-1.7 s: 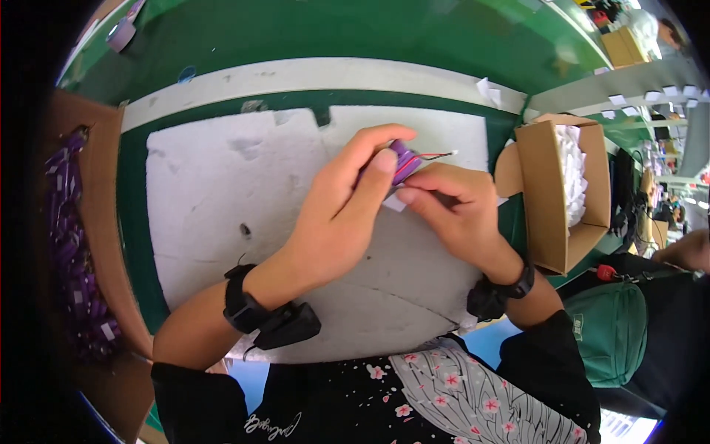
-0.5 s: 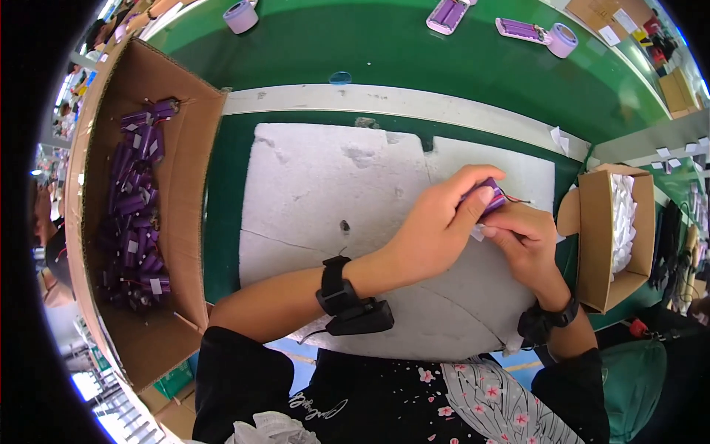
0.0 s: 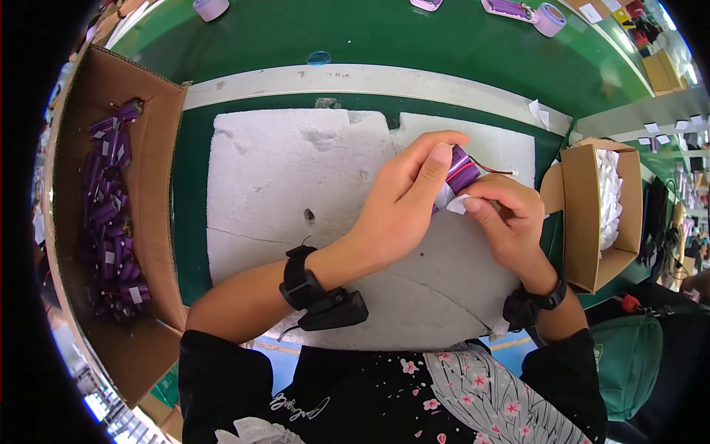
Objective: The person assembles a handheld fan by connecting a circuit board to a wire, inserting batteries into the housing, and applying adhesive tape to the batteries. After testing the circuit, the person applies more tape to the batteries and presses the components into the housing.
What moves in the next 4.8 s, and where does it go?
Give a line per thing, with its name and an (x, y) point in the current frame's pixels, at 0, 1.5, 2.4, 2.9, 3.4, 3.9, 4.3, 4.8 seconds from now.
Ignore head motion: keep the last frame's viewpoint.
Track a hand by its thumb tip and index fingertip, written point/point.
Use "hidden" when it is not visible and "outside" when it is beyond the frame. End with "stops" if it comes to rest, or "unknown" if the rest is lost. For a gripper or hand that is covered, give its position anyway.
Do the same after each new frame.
white tape backing paper: (457, 204) (474, 193) hidden hidden hidden hidden hidden hidden
left hand: (446, 153)/(465, 146) (464, 162)/(468, 139) (483, 196)/(472, 125) (480, 186)/(472, 128) (486, 200)/(479, 131) (485, 203)/(479, 149) (485, 212)/(482, 154) (485, 211)/(481, 158)
right hand: (464, 204)/(463, 193) (479, 189)/(479, 180) (484, 185)/(481, 177) (485, 186)/(482, 178) (482, 186)/(480, 177) (482, 188)/(478, 180) stops

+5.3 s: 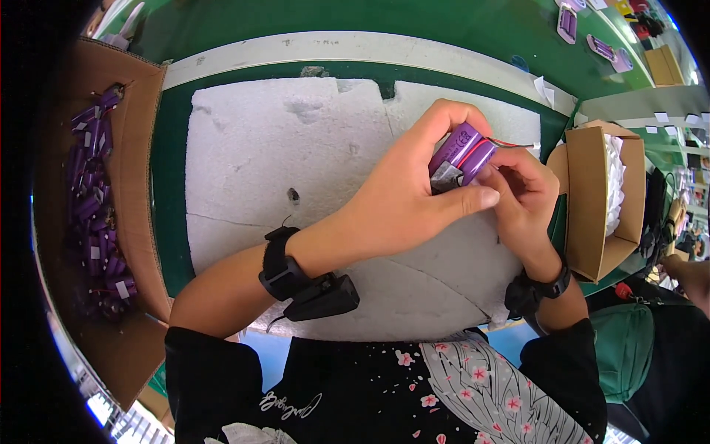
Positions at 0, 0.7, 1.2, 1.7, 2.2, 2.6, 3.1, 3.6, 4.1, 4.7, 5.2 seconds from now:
purple battery pack with wires: (460, 158) (456, 154) (453, 156) (447, 145) (448, 137) (436, 133) (393, 120) (414, 128) (393, 123) (451, 148) (465, 159)
white tape backing paper: hidden hidden hidden (487, 167) (495, 156) (491, 150) (458, 154) (483, 160) hidden hidden hidden
left hand: (485, 191)/(485, 135) (485, 192)/(479, 133) (483, 191)/(482, 145) (478, 163)/(480, 122) (473, 157)/(469, 96) (464, 158)/(454, 89) (422, 130)/(407, 94) (454, 144)/(433, 106) (436, 135)/(417, 102) (473, 177)/(472, 136) (489, 183)/(488, 152)
right hand: (480, 171)/(478, 164) (480, 171)/(477, 163) (479, 171)/(476, 160) (482, 166)/(480, 154) (488, 157)/(488, 143) (480, 155)/(480, 141) (453, 156)/(453, 145) (478, 163)/(477, 151) (559, 136)/(561, 112) (487, 162)/(482, 140) (494, 165)/(486, 142)

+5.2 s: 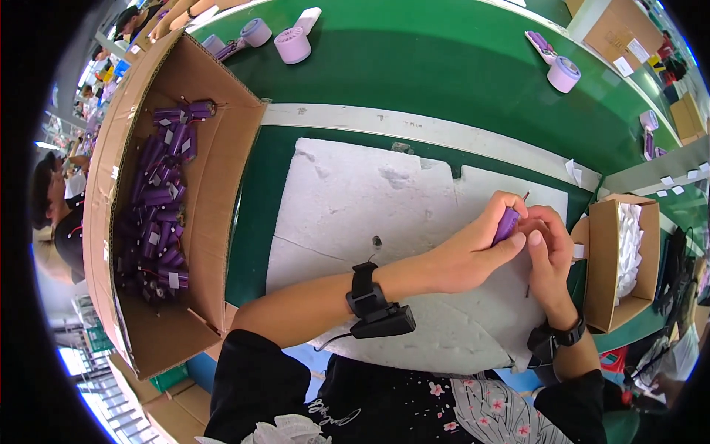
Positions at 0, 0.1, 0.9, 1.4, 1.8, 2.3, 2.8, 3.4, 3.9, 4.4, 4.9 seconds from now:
purple battery pack with wires: (506, 225) (505, 227) (500, 232) (504, 251) (524, 235) (537, 259) (513, 235) (521, 274) (517, 279) hidden hidden
lilac handheld fan housing: (298, 34) (298, 34) (298, 34) (298, 34) (344, 28) (450, 144) (496, 217) (500, 232) stops
small green circuit board: hidden hidden hidden hidden hidden hidden (465, 234) (475, 257) (476, 241) (478, 253) (480, 257)
left hand: (522, 245)/(524, 220) (523, 248)/(524, 227) (514, 234)/(524, 216) (515, 241)/(520, 195) (367, 49)/(336, 14) (415, 57)/(429, 90) (480, 248)/(481, 189) (470, 268)/(486, 251) (453, 259)/(477, 252) (470, 264)/(489, 253) (484, 271)/(493, 258)
right hand: (528, 231)/(523, 212) (527, 231)/(523, 211) (528, 221)/(527, 193) (539, 227)/(507, 216) (550, 197)/(520, 205) (541, 207)/(523, 208) (492, 239)/(503, 205) (490, 264)/(495, 251) (495, 266)/(496, 255) (499, 263)/(499, 251) (489, 265)/(495, 250)

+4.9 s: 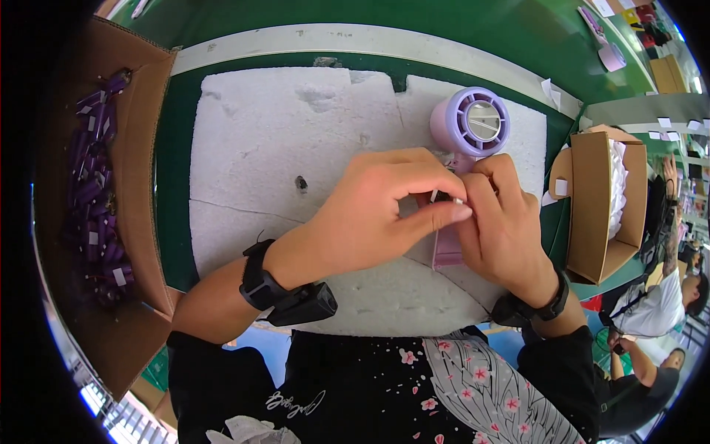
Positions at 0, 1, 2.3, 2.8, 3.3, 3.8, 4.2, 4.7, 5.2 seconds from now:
purple battery pack with wires: hidden (500, 212) (493, 225) (494, 221) (492, 218) (494, 217) (491, 229) stops
small green circuit board: (443, 198) (436, 170) (454, 183) (462, 180) (467, 179) (470, 177) (467, 180) (467, 188) (463, 187)
left hand: (450, 215)/(459, 199) (438, 199)/(456, 164) (431, 203)/(467, 165) (431, 199)/(461, 163) (430, 192)/(456, 172) (435, 187)/(458, 170) (435, 192)/(458, 172) stops
right hand: (455, 205)/(461, 188) (466, 200)/(463, 188) (463, 208)/(462, 192) (458, 200)/(473, 164) (460, 196)/(476, 163) (462, 192)/(478, 162) (476, 189)/(485, 171) (482, 195)/(488, 182) (474, 196)/(479, 181)

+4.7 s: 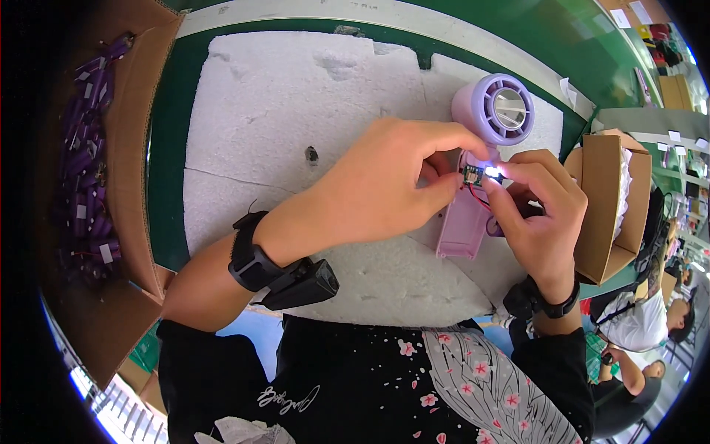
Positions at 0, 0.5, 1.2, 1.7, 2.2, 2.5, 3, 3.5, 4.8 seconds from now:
purple battery pack with wires: (508, 220) (509, 218) (512, 218) (509, 208) (529, 199) (526, 200) (463, 204) (454, 199) (451, 186)
lilac handheld fan housing: (479, 154) (479, 154) (478, 154) (464, 133) (455, 114) (454, 115) (454, 116) (457, 115) (460, 114)
small green circuit board: (483, 174) (478, 173) (473, 178) (461, 154) (452, 136) (453, 139) (455, 143) (465, 143) (455, 140)
left hand: (448, 180)/(479, 159) (447, 178)/(476, 156) (450, 189)/(490, 173) (434, 167)/(468, 145) (429, 151)/(457, 122) (438, 153)/(459, 124) (439, 148)/(456, 126) (441, 145)/(462, 126) (437, 176)/(463, 126)
right hand: (495, 183)/(504, 170) (488, 183)/(496, 168) (488, 227)/(499, 190) (485, 241)/(486, 186) (562, 261)/(490, 143) (565, 265)/(492, 132) (451, 248)/(468, 142) (458, 235)/(462, 171) (452, 201)/(479, 160)

